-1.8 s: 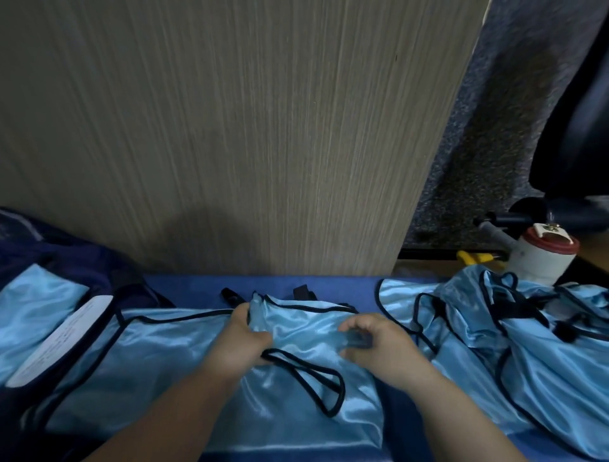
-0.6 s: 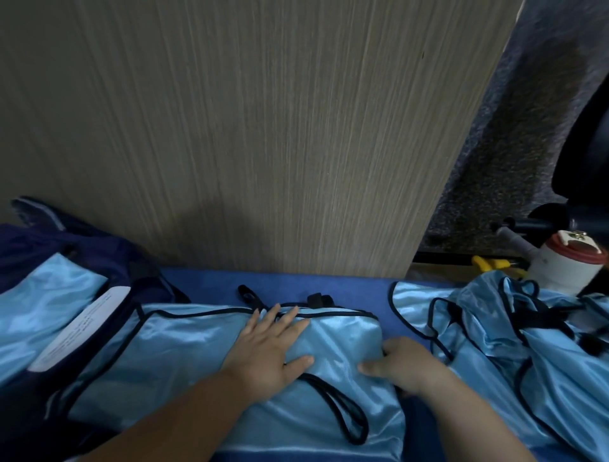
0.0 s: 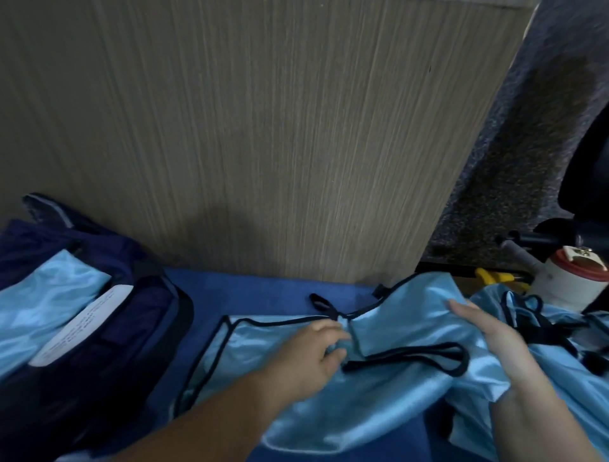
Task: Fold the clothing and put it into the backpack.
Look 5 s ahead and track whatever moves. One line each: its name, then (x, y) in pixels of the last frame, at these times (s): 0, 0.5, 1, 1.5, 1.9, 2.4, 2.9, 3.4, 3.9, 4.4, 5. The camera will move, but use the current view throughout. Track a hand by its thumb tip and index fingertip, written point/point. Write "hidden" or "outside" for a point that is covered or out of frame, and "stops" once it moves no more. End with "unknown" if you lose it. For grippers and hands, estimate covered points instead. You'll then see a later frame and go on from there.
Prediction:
light blue sports bib with black trim: (352, 367) (330, 382) (317, 379) (313, 363) (299, 344) (296, 345) (295, 326) (299, 340) (302, 343) (300, 338) (291, 357)
left hand: (346, 346)/(352, 331) (289, 297)/(312, 326) (276, 334)/(274, 305) (279, 360)/(291, 330) (257, 361)/(263, 353) (225, 398)/(262, 380) (241, 338)/(245, 320) (231, 339)/(235, 338) (244, 377)/(258, 354) (246, 357)/(244, 351) (237, 340)/(235, 335)
right hand: (443, 279)/(419, 291) (321, 315)/(318, 295) (341, 331)/(337, 316) (331, 367)/(329, 328) (357, 363)/(340, 368) (362, 401)/(343, 378) (343, 340)/(347, 348) (347, 344)/(356, 341) (349, 371)/(339, 359) (353, 371)/(340, 354) (346, 338)/(346, 352)

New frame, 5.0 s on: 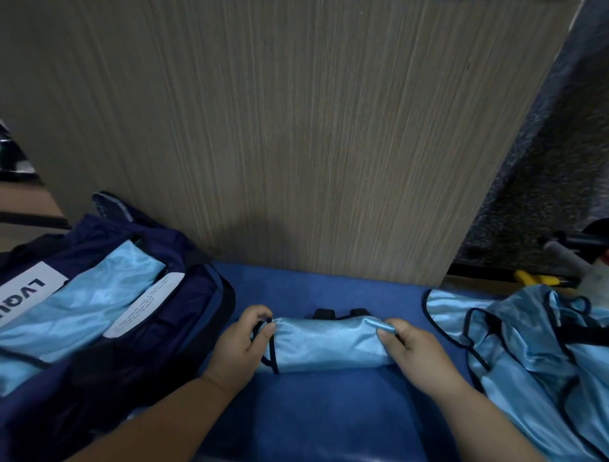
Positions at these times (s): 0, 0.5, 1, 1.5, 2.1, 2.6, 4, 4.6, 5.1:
light blue sports bib with black trim: (325, 344) (325, 349) (337, 355) (317, 356) (143, 274) (101, 283) (96, 308) (68, 316) (50, 326)
left hand: (276, 325)/(274, 321) (278, 337)/(287, 320) (349, 350)/(316, 340) (328, 324)/(317, 341) (117, 243)/(118, 277) (68, 251)/(57, 260) (141, 287)/(162, 277) (156, 306)/(169, 284) (351, 329)/(345, 322)
right hand: (378, 330)/(378, 343) (368, 327)/(382, 326) (365, 332)/(380, 337) (356, 308)/(354, 318) (180, 258)/(219, 231) (116, 255)/(126, 241) (159, 311)/(150, 288) (195, 330)/(188, 294) (399, 352)/(398, 324)

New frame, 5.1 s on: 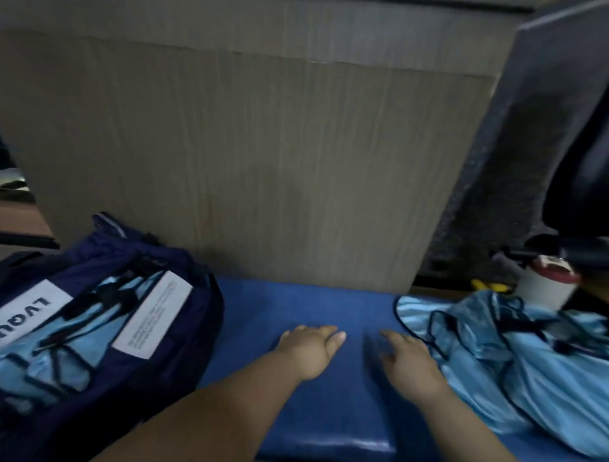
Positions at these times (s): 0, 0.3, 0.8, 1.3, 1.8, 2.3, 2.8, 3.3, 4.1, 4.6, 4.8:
light blue sports bib with black trim: (542, 367) (542, 367) (585, 385) (506, 370) (390, 374) (404, 379) (403, 375) (395, 381) (402, 314) (411, 365) (412, 363)
left hand: (342, 333)/(335, 329) (401, 354)/(387, 355) (477, 374)/(469, 380) (442, 302)/(455, 316) (383, 288)/(379, 284) (406, 333)/(397, 336) (379, 304)/(387, 310) (377, 330)/(365, 308) (311, 237)/(321, 223) (368, 360)/(350, 371) (354, 338)/(343, 322)
right hand: (382, 353)/(380, 329) (440, 343)/(440, 316) (534, 351)/(534, 323) (436, 338)/(443, 308) (413, 334)/(412, 329) (434, 315)/(418, 317) (462, 314)/(443, 325) (457, 316)/(466, 329) (525, 299)/(533, 309) (508, 329)/(518, 357) (503, 325)/(542, 334)

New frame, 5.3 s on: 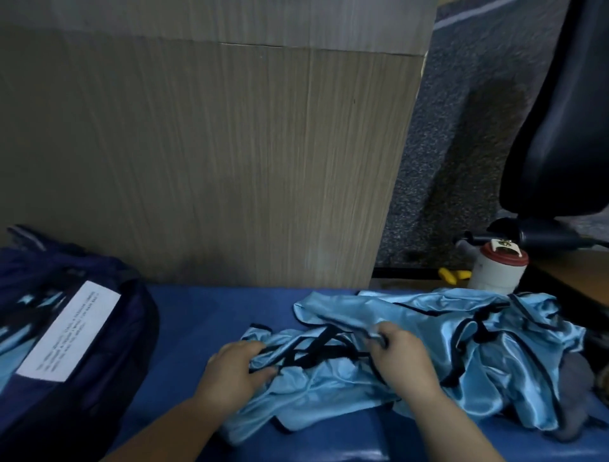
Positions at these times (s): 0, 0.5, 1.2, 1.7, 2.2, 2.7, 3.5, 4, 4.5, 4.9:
light blue sports bib with black trim: (328, 367) (314, 345) (300, 359) (302, 351) (293, 355) (295, 359) (311, 358) (315, 365) (308, 354) (308, 375)
left hand: (285, 364)/(273, 353) (207, 343)/(204, 324) (249, 356)/(250, 324) (208, 314)/(225, 325) (250, 327)/(257, 326) (300, 329)/(309, 319) (313, 331)/(310, 334) (312, 350)/(292, 350) (265, 310)/(274, 307) (304, 297)/(317, 302)
right hand: (368, 336)/(368, 335) (485, 308)/(499, 310) (304, 360)/(298, 325) (401, 308)/(399, 298) (339, 311)/(340, 317) (303, 326)/(298, 336) (387, 280)/(352, 291) (428, 284)/(421, 286) (474, 281)/(459, 277) (313, 356)/(333, 296)

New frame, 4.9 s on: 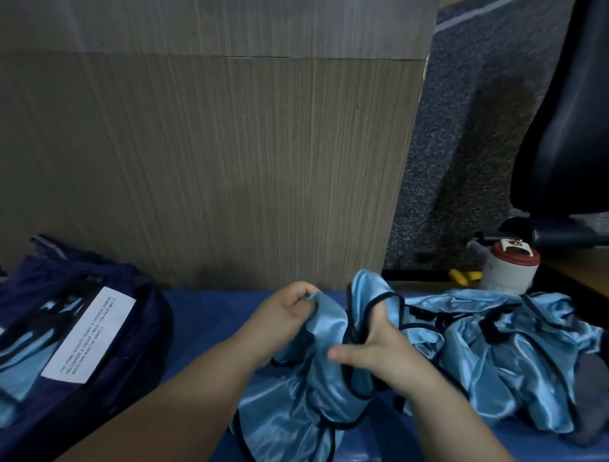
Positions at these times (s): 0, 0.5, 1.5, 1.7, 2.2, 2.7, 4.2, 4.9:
light blue sports bib with black trim: (319, 376) (338, 373) (346, 374) (343, 378) (344, 381) (339, 368) (334, 381) (277, 346)
left hand: (314, 300)/(326, 305) (321, 299)/(320, 314) (340, 302)/(339, 312) (310, 276)/(318, 288) (313, 317)/(312, 371) (298, 270)/(306, 275) (332, 306)/(332, 310) (243, 211)/(225, 189)
right hand: (323, 358)/(342, 299) (375, 323)/(359, 292) (353, 314)/(348, 294) (342, 352)/(336, 304) (341, 338)/(341, 299) (359, 319)/(333, 329) (339, 318)/(336, 300) (250, 243)/(251, 206)

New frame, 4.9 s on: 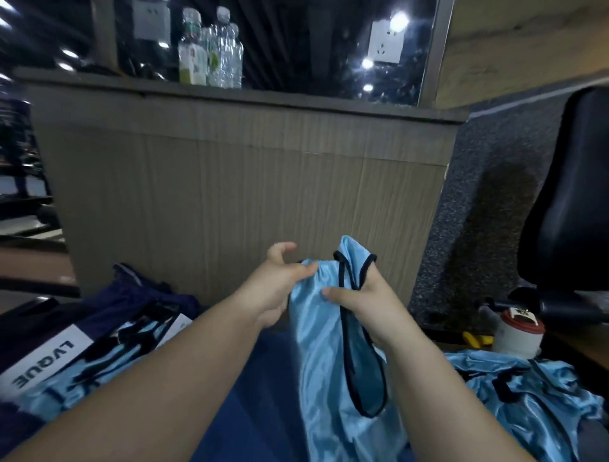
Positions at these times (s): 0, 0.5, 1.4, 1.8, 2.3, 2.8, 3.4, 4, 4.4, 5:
light blue sports bib with black trim: (338, 371) (272, 307) (255, 303) (262, 286) (264, 292) (262, 294) (265, 291) (262, 298) (258, 295) (244, 291)
left hand: (316, 265)/(299, 246) (237, 118)/(247, 82) (100, 122)/(100, 86) (102, 87)/(101, 96) (152, 102)/(151, 119) (212, 87)/(192, 99) (156, 80)/(123, 80) (178, 82)/(159, 87) (241, 87)/(231, 95) (235, 116)/(249, 87)
right hand: (323, 290)/(327, 263) (385, 114)/(377, 117) (418, 104)/(435, 110) (464, 25)/(481, 36) (434, 66)/(433, 74) (394, 99)/(406, 90) (473, 82)/(462, 87) (435, 79)/(428, 92) (325, 78)/(313, 56) (257, 129)/(230, 91)

